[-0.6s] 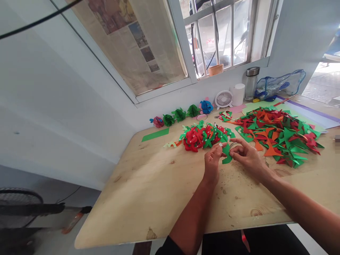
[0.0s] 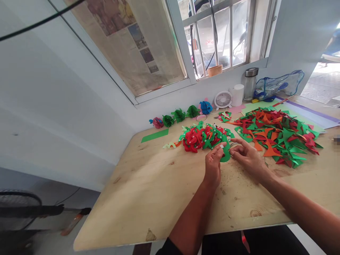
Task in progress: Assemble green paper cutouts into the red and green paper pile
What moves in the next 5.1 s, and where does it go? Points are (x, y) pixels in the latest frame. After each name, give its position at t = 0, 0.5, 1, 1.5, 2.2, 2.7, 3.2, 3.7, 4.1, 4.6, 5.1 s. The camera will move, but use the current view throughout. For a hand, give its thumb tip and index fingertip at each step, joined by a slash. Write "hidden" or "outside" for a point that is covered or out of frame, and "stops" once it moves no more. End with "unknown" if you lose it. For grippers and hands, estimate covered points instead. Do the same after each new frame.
green paper cutout: (226, 152) (225, 155) (228, 157) (227, 160) (225, 161) (226, 162) (226, 163) (226, 164) (225, 165) stops
left hand: (222, 149)/(226, 144) (225, 149)/(230, 149) (228, 152)/(232, 152) (228, 156)/(233, 154) (229, 157)/(232, 154) (230, 159)/(233, 156) (231, 160)/(235, 157) (230, 160)/(234, 158) stops
right hand: (229, 151)/(230, 141) (232, 148)/(232, 148) (234, 147)/(233, 150) (235, 146)/(234, 151) (234, 147)/(234, 153) (233, 149)/(235, 156) (232, 150)/(236, 156) (232, 151)/(235, 157) stops

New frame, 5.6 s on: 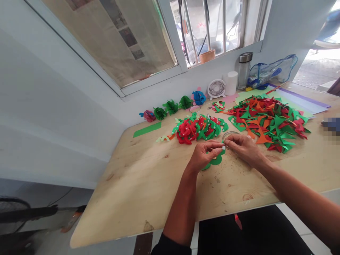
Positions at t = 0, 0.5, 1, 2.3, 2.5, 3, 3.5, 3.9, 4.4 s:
green paper cutout: (218, 157) (218, 156) (219, 157) (222, 152) (222, 153) (223, 152) (222, 150) (219, 147) (219, 148)
right hand: (225, 142)/(227, 149) (226, 141)/(227, 147) (226, 141)/(226, 147) (226, 137)/(228, 145) (225, 137)/(230, 146) (226, 140)/(228, 147) (227, 137)/(226, 142) (225, 140)/(225, 141) (222, 144)/(223, 147)

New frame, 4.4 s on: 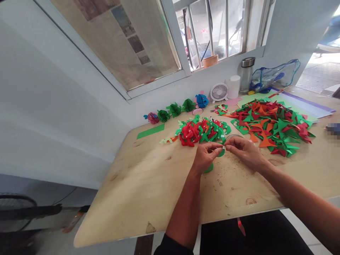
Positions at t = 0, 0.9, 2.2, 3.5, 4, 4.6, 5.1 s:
left hand: (223, 150)/(224, 148) (220, 148)/(221, 146) (222, 150)/(222, 152) (224, 151)/(223, 155) (223, 151)/(221, 153) stops

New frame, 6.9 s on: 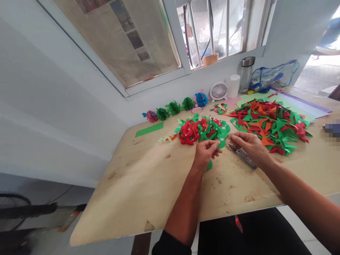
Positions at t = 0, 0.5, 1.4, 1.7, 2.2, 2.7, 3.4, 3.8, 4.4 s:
green paper cutout: (222, 142) (216, 141) hidden hidden hidden hidden hidden (224, 157) (222, 155)
blue thread snips: (244, 157) (244, 157) (242, 149) (250, 145) (266, 143) (265, 145) (247, 145) (252, 143) (245, 147)
left hand: (220, 143)/(219, 147) (216, 141)/(215, 143) (226, 152)/(229, 149) (230, 153)/(234, 149) (232, 149)/(236, 150) (235, 153)/(238, 152) (231, 141)/(233, 141) (227, 140)/(228, 142) (221, 152)/(222, 154)
right hand: (230, 137)/(231, 143) (235, 141)/(236, 143) (239, 151)/(237, 144) (243, 140)/(241, 138) (252, 135)/(248, 135) (250, 139)/(243, 138) (236, 151)/(233, 150) (240, 146)/(233, 146) (242, 148)/(239, 142)

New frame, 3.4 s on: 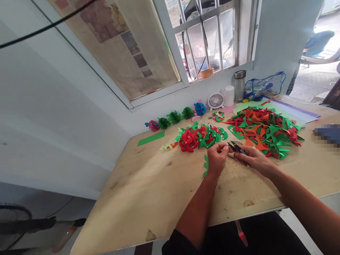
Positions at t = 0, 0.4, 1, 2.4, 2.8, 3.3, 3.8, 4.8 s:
green paper cutout: hidden (222, 162) (220, 160) (219, 160) (218, 160) (218, 160) (216, 160) (216, 152)
blue thread snips: (238, 149) (243, 147) (238, 151) (237, 156) stops
left hand: (228, 147)/(230, 147) (224, 146)/(225, 147) (219, 158)/(220, 160) (214, 157)/(214, 161) (214, 158)/(214, 161) (214, 160)/(216, 161) (214, 159)/(216, 160) (217, 158)/(219, 161)
right hand: (232, 155)/(230, 155) (236, 151)/(230, 151) (240, 153)/(237, 148) (223, 162)/(226, 163) (225, 162)/(226, 165) (224, 160)/(226, 166) (221, 162)/(222, 166) (218, 152)/(221, 153)

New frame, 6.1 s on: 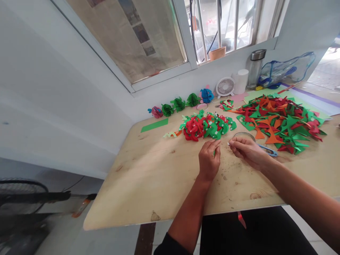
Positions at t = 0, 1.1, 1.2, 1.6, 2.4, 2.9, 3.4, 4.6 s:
green paper cutout: (216, 147) (225, 142) stops
left hand: (219, 147)/(222, 141) (223, 148)/(224, 148) (224, 148)/(224, 148) stops

